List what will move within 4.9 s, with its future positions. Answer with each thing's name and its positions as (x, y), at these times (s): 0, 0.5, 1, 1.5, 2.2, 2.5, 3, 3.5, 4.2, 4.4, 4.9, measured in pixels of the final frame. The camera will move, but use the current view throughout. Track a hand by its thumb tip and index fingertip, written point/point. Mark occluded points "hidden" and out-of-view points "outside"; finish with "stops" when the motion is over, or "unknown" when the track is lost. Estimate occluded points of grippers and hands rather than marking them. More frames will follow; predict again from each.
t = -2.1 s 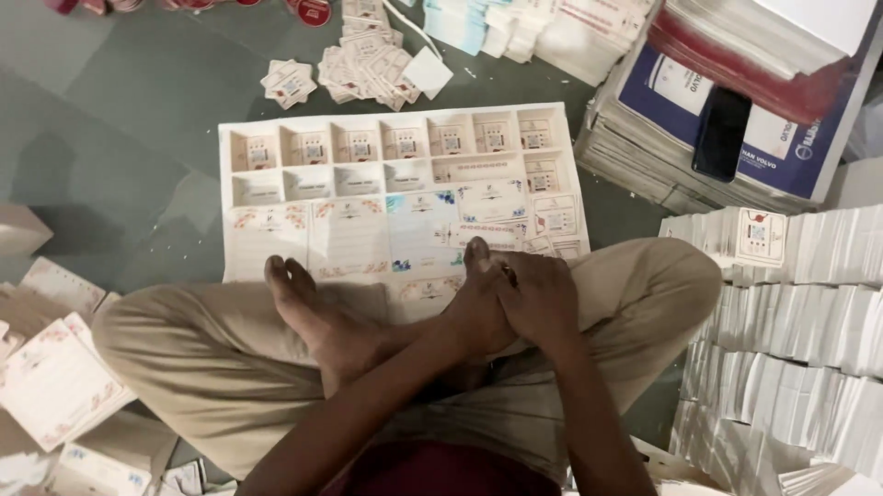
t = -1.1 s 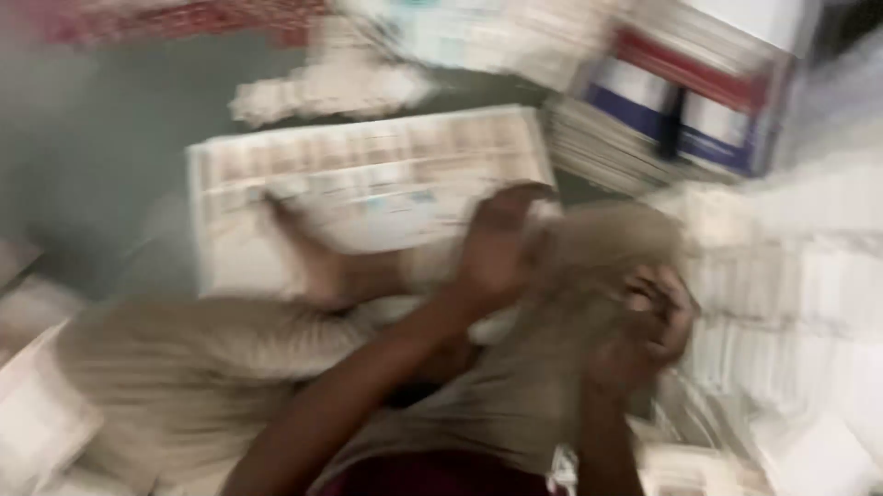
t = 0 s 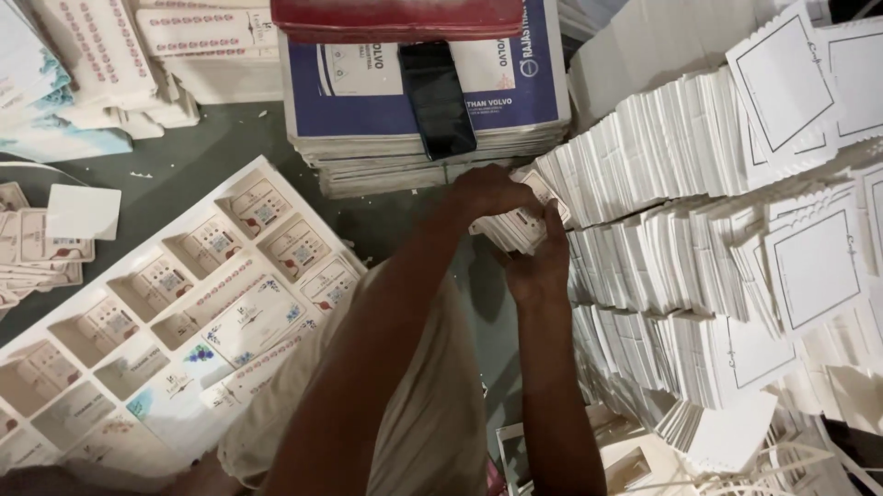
stack of square QR-code cards: (513, 223) (373, 438) outside outside outside outside outside outside outside outside outside
left hand: (535, 216)/(509, 191) (453, 368)/(412, 263) outside outside outside outside outside outside outside outside outside
right hand: (558, 207)/(527, 199) (489, 342)/(471, 291) outside outside outside outside outside outside outside outside outside

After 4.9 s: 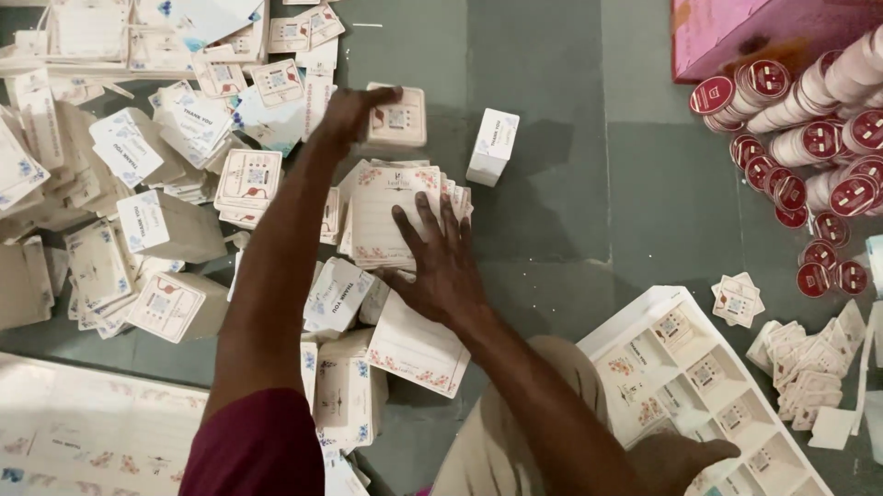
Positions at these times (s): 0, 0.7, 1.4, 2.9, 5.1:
stack of square QR-code cards: (393, 118) (342, 151) (238, 144) stops
left hand: (399, 100)/(391, 117) (344, 121)/(347, 123) (370, 114)/(365, 111) outside outside
right hand: (380, 278)/(399, 210) (378, 283)/(400, 213) (384, 281)/(406, 215) outside outside

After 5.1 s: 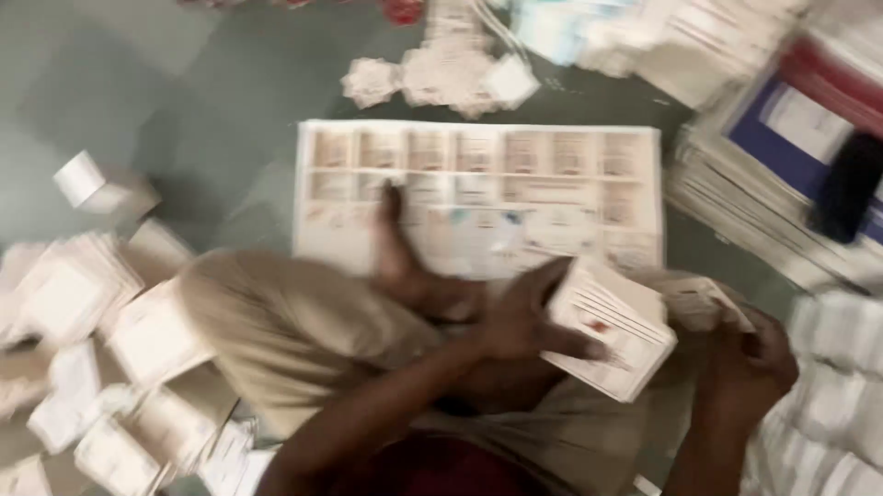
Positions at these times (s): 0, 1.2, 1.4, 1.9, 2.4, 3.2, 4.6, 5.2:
stack of square QR-code cards: (607, 328) (444, 263) (424, 277) (434, 252) (335, 295) (7, 450) outside hidden
left hand: (600, 356)/(596, 272) (448, 294)/(423, 235) (446, 282)/(423, 234) (453, 281)/(428, 237) (340, 344)/(296, 273) (7, 445)/(35, 436) (80, 349)/(84, 336) (384, 322)/(379, 295)
right hand: (728, 319)/(727, 316) (444, 261)/(459, 221) (425, 281)/(429, 242) (446, 273)/(462, 217) (385, 295)/(371, 258) (192, 382)/(187, 379) (194, 424)/(188, 412) (480, 342)/(504, 314)

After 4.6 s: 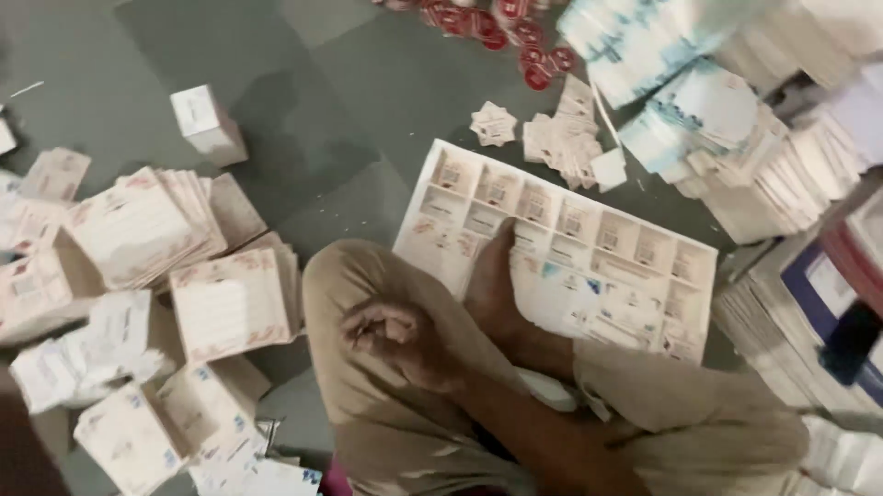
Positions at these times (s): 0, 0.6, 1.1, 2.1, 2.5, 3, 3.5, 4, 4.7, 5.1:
bunch of blue floral cards: (618, 318) (618, 318) (618, 318) (618, 318) hidden hidden hidden hidden (614, 346) (619, 354)
left hand: (181, 214)/(182, 203) (576, 311)/(581, 286) (622, 359)/(591, 347) (642, 418)/(636, 397) (660, 338)/(657, 318) (668, 329)/(652, 318) (683, 347)/(666, 321) (682, 353)/(712, 328) (670, 353)/(690, 340) (677, 361)/(691, 333)
right hand: (367, 336)/(352, 323) (587, 361)/(604, 345) (623, 366)/(629, 370) (733, 388)/(708, 376) (694, 326)/(680, 323) (698, 320)/(678, 322) (678, 320)/(660, 324) (676, 314)/(658, 324) (671, 315)/(653, 321) (687, 314)/(659, 321)

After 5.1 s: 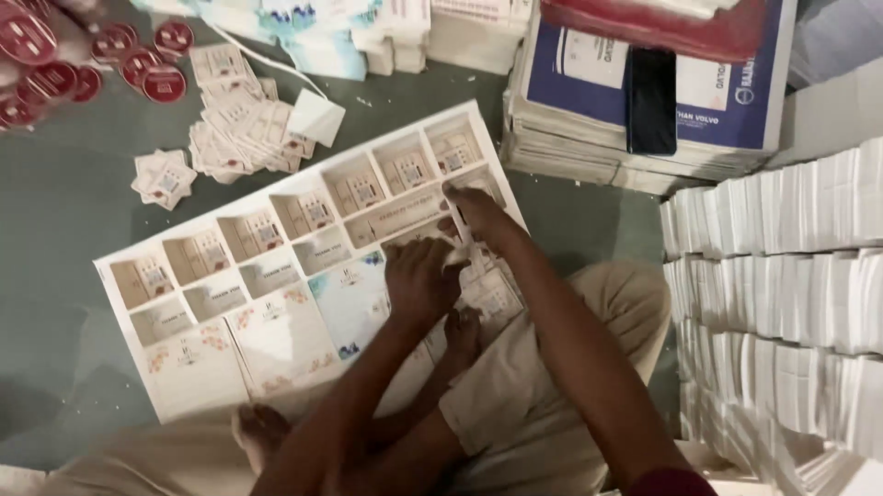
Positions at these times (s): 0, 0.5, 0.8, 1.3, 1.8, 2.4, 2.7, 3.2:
bunch of blue floral cards: (448, 256) (404, 288) (422, 270) (445, 235) (447, 238) (402, 276) (409, 300) (429, 235)
left hand: (456, 255)/(438, 223) (421, 292)/(399, 268) (431, 277)/(419, 257) (444, 260)/(436, 227) (457, 256)/(447, 225) (414, 293)/(385, 251) (423, 309)/(407, 288) (441, 268)/(431, 244)
right hand: (446, 181)/(440, 203) (433, 184)/(445, 200) (432, 188)/(444, 210) (431, 203)/(439, 206) (440, 181)/(435, 206) (443, 195)/(451, 191) (439, 182)/(444, 194) (432, 197)/(439, 200)

